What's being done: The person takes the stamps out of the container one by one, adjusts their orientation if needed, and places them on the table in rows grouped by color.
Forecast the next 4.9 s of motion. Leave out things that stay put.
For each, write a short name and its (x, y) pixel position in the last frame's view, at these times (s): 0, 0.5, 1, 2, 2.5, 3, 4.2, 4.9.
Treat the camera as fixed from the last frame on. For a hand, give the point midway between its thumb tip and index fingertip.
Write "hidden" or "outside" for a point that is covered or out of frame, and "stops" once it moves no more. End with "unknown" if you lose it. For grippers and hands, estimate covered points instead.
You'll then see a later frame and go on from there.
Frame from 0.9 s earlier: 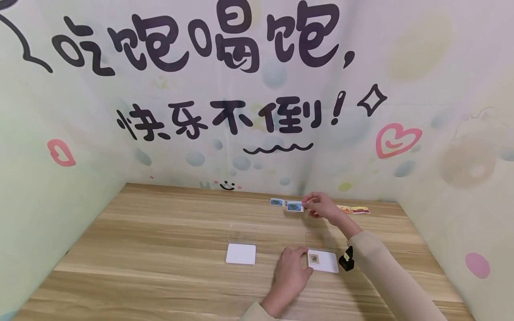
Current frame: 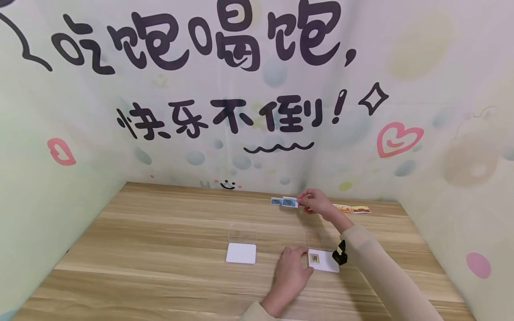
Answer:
blue postage stamp: (290, 202) (286, 201) (283, 200) (280, 199) (276, 198) (272, 197) (267, 197) (265, 198)
left hand: (310, 259) (310, 259) (310, 259) (310, 259) (310, 259) (310, 260) (312, 281) unknown
right hand: (297, 200) (292, 199) (289, 198) (286, 196) (282, 195) (277, 195) (273, 196) (271, 196)

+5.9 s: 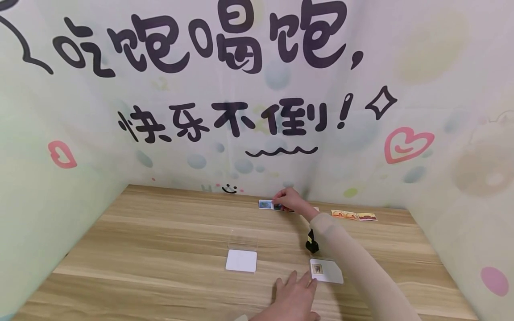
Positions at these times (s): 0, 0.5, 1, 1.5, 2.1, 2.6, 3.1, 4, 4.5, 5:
left hand: (317, 299) (317, 299) (317, 299) (318, 298) (318, 295) (318, 294) (318, 291) (314, 280) (311, 275) (312, 272)
right hand: (272, 202) (272, 202) (272, 200) (272, 200) (277, 200) (281, 201) (284, 203) (290, 206) (294, 209) (297, 212)

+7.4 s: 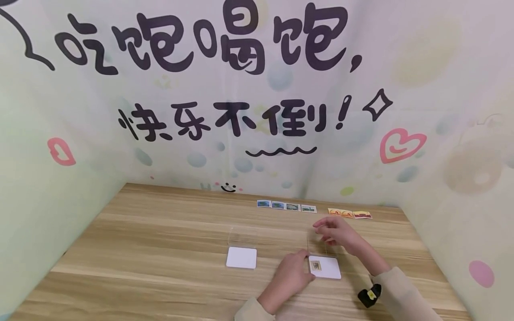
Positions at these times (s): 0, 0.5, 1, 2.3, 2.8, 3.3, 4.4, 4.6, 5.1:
right hand: (314, 229) (318, 234) (321, 238) (323, 250) (323, 251) (323, 254) (320, 263) stops

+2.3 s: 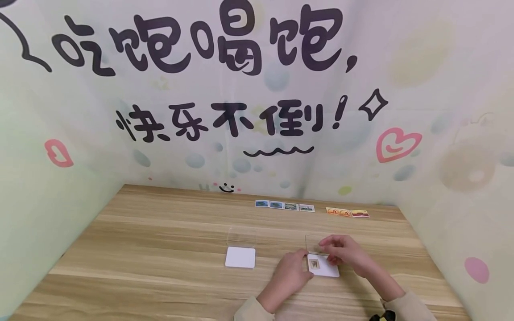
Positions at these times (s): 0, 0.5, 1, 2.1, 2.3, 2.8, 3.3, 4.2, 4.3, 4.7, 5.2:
right hand: (320, 248) (321, 250) (321, 253) (318, 262) (317, 262) (318, 263) (320, 261) (322, 259) (321, 258) (321, 256) (321, 253)

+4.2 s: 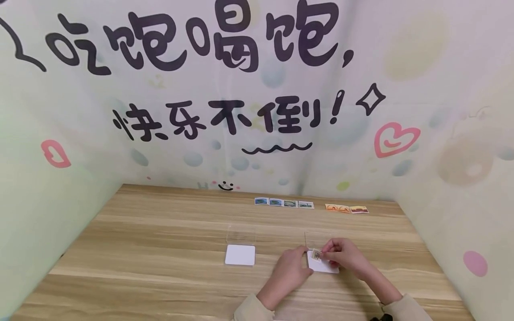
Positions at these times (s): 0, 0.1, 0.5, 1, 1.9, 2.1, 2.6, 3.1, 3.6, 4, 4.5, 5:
beige postage stamp: (316, 255) (316, 255) (317, 254) (319, 253) (322, 246) (323, 245) (325, 240) (325, 235) (326, 233) (327, 230) (327, 226) (328, 224)
right hand: (321, 256) (321, 255) (321, 253) (321, 250) (324, 245) (325, 242) (327, 238) (327, 234) (327, 231) (328, 228) (329, 224) (329, 221)

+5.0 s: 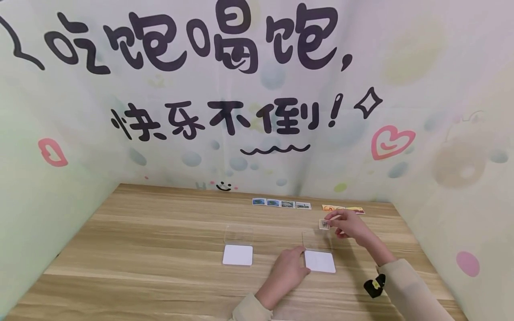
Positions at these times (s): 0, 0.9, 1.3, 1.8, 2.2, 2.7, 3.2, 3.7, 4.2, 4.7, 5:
beige postage stamp: (324, 225) (325, 221) (325, 219) (325, 217) (324, 215) (323, 213) (323, 212) (322, 210) (320, 208) stops
right hand: (326, 222) (327, 218) (326, 217) (327, 215) (325, 214) (325, 212) (325, 210) (324, 208) (322, 207) stops

